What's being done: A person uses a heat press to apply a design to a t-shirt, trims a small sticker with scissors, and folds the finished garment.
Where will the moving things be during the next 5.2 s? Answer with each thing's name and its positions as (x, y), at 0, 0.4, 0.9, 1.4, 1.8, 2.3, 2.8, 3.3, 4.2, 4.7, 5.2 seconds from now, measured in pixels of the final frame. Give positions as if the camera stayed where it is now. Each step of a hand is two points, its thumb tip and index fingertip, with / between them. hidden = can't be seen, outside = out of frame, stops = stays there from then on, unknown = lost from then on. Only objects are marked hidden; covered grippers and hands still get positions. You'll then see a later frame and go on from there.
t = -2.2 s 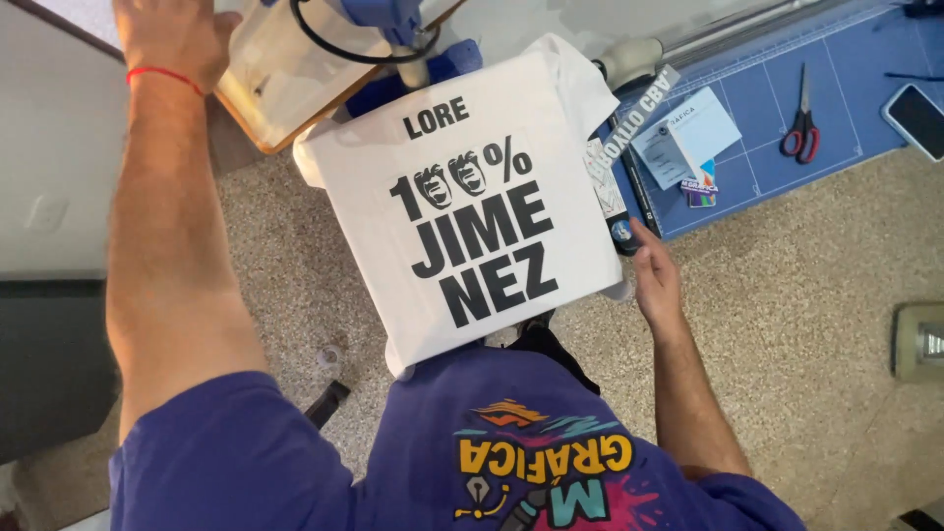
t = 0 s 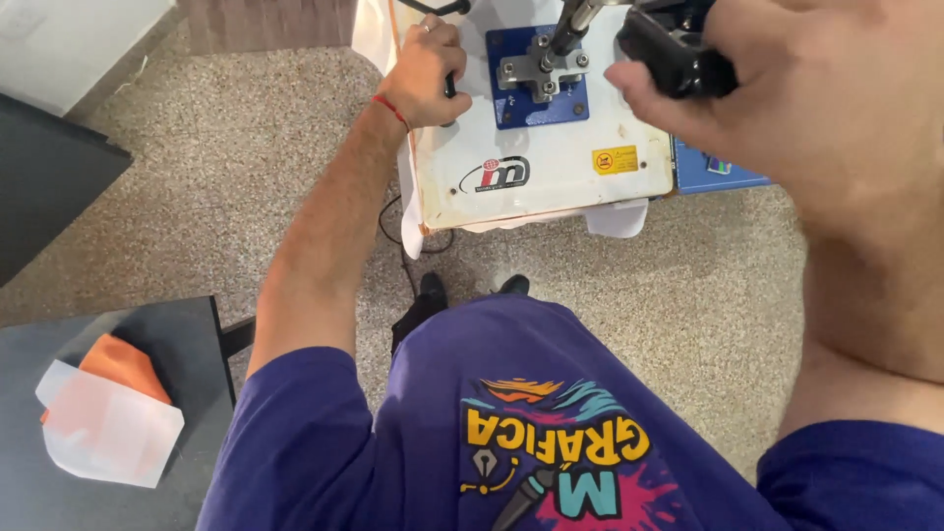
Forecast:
white and blue heat press head with black lever: (538, 96) (533, 96) (539, 92) (569, 97) (567, 95) (558, 60) (577, 60) (671, 35) (823, 10) hidden hidden
red and black scissors: (824, 114) (824, 114) (824, 114) (824, 114) (824, 114) (824, 114) (824, 114) (812, 116) (900, 253) outside outside
left hand: (462, 97)/(449, 83) (465, 97)/(455, 85) (465, 92)/(455, 82) outside/(578, 54) (609, 25)/(549, 57) (573, 27)/(548, 27) (549, 60)/(529, 54) (612, 37)/(565, 13) (883, 193)/(890, 175) outside outside
right hand: (625, 55)/(762, 80) (589, 136)/(704, 163) (636, 119)/(670, 32) (635, 80)/(644, 69) (605, 73)/(609, 63) (573, 46)/(588, 23) (704, 129)/(710, 113) (773, 140)/(784, 133) (845, 272)/(857, 257) outside outside

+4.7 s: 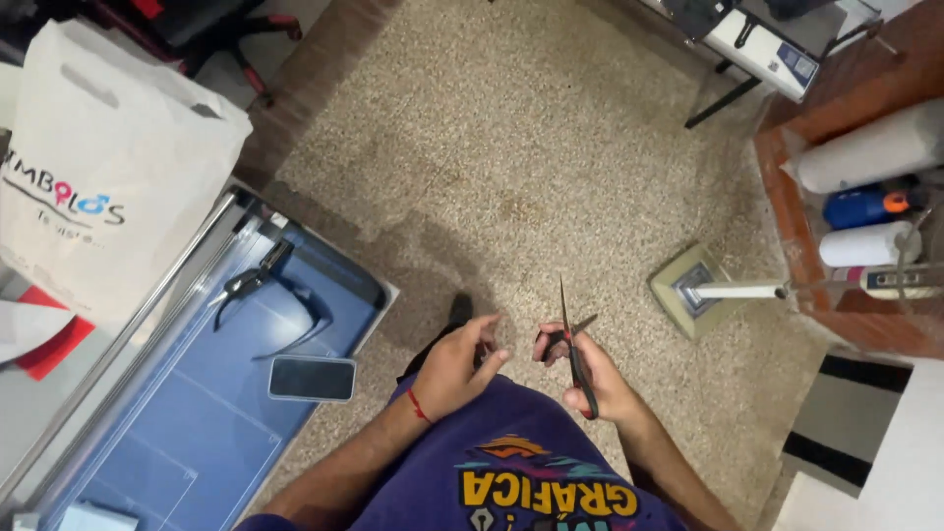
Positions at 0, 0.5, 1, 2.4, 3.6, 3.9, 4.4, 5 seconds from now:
red and black scissors: (571, 347) (573, 61) outside outside outside outside outside outside
left hand: (506, 352)/(497, 317) (489, 66)/(483, 46) outside outside outside outside outside outside
right hand: (563, 407)/(541, 328) (564, 133)/(551, 103) outside outside outside outside outside outside

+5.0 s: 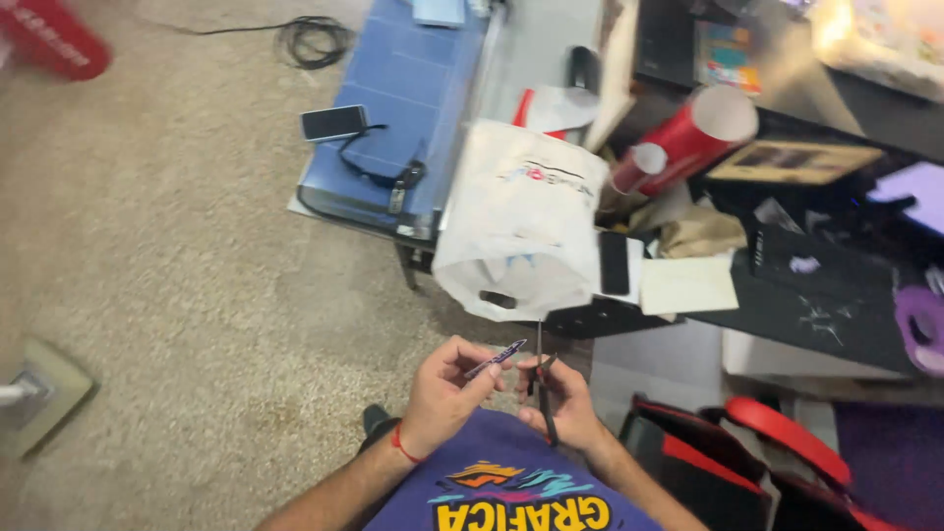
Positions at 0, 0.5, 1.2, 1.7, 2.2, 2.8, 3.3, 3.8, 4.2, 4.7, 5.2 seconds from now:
red and black scissors: (541, 383) (249, 317) (73, 74) outside outside outside outside outside outside outside outside
purple M Gráfica sticker: (496, 358) (83, 288) outside outside outside outside outside outside outside outside outside
left hand: (496, 370)/(491, 364) (201, 316)/(195, 314) (1, 52)/(16, 54) outside outside outside outside outside outside outside outside
right hand: (519, 413)/(519, 369) (227, 351)/(229, 308) (45, 97)/(61, 75) outside outside outside outside outside outside outside outside

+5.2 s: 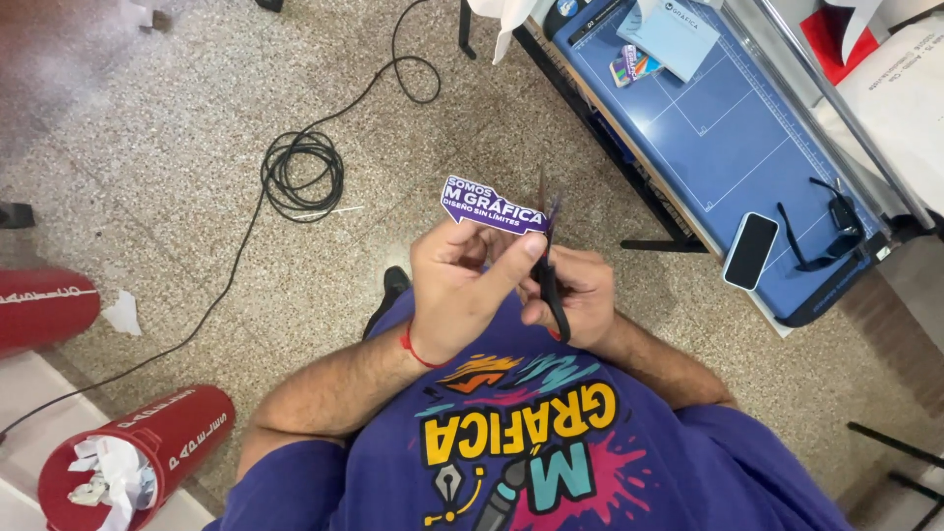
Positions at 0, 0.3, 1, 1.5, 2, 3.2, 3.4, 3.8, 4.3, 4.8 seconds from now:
red and black scissors: (546, 263) (545, 264) (551, 268) (549, 267) (551, 272) (560, 272) stops
purple M Gráfica sticker: (494, 207) (505, 188) (509, 195) (513, 192) (528, 182) (554, 191) (552, 191) (557, 187) (599, 189) (600, 197)
left hand: (533, 249)/(528, 226) (519, 229)/(524, 227) (524, 232)/(527, 238) (526, 233)/(530, 235) (532, 222)/(526, 225) (541, 232)/(541, 234) (539, 230)/(540, 234) (553, 245)/(549, 226) (551, 233)/(549, 236) (549, 235)/(549, 244)
right hand: (517, 318)/(517, 287) (515, 321)/(528, 299) (521, 325)/(531, 301) (516, 323)/(529, 298) (522, 328)/(522, 279) (536, 330)/(545, 306) (535, 331)/(544, 304) (534, 328)/(544, 304) (537, 329)/(553, 311) (549, 336)/(536, 282)

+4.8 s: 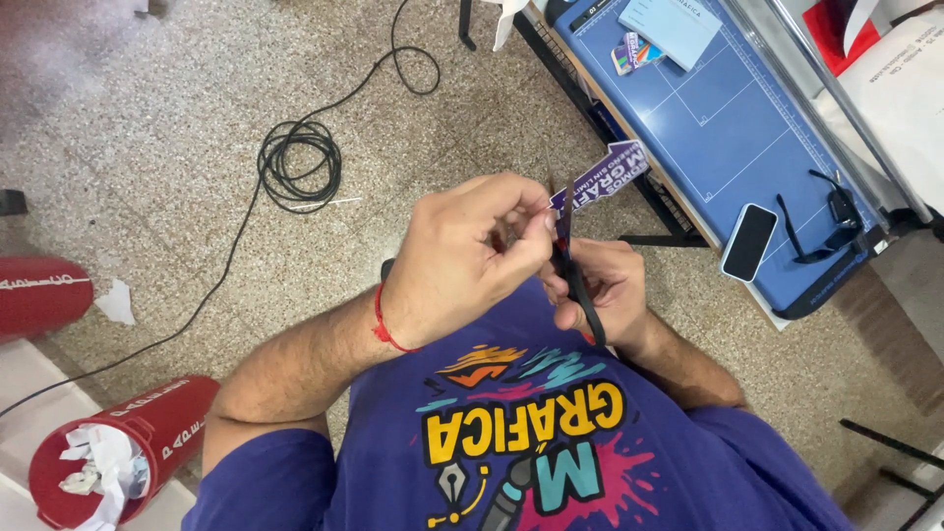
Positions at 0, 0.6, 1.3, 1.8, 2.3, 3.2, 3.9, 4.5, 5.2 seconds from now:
red and black scissors: (565, 254) (565, 253) (572, 256) (583, 255) (580, 256) (571, 262) (575, 263) (575, 261) (598, 254)
purple M Gráfica sticker: (602, 176) (605, 177) (565, 180) (560, 189) (563, 189) (575, 187) (588, 200) (589, 197) (581, 193)
left hand: (549, 214)/(549, 223) (546, 215)/(548, 223) (567, 217)/(547, 228) (576, 222)/(558, 243) (574, 226)/(544, 238) (544, 230)/(521, 232) (562, 222)/(544, 230) (563, 221)/(545, 228) (584, 212)/(573, 237)
right hand: (548, 320)/(535, 266) (545, 322)/(541, 282) (549, 325)/(549, 298) (552, 318)/(560, 297) (549, 321)/(561, 298) (558, 328)/(562, 298) (574, 335)/(563, 303) (572, 330)/(563, 299) (578, 318)/(571, 295)

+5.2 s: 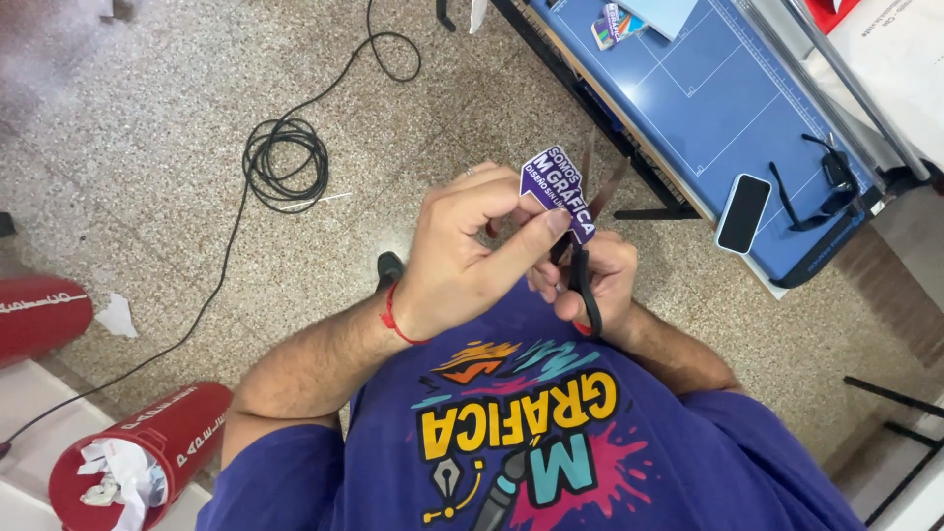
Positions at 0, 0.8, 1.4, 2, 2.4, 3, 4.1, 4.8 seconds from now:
left hand: (561, 210)/(552, 236) (550, 202)/(526, 221) (551, 205)/(526, 221) (558, 200)/(532, 222) (557, 203)/(533, 223) (558, 204)/(548, 223) (551, 204)/(533, 224) (546, 203)/(520, 216)

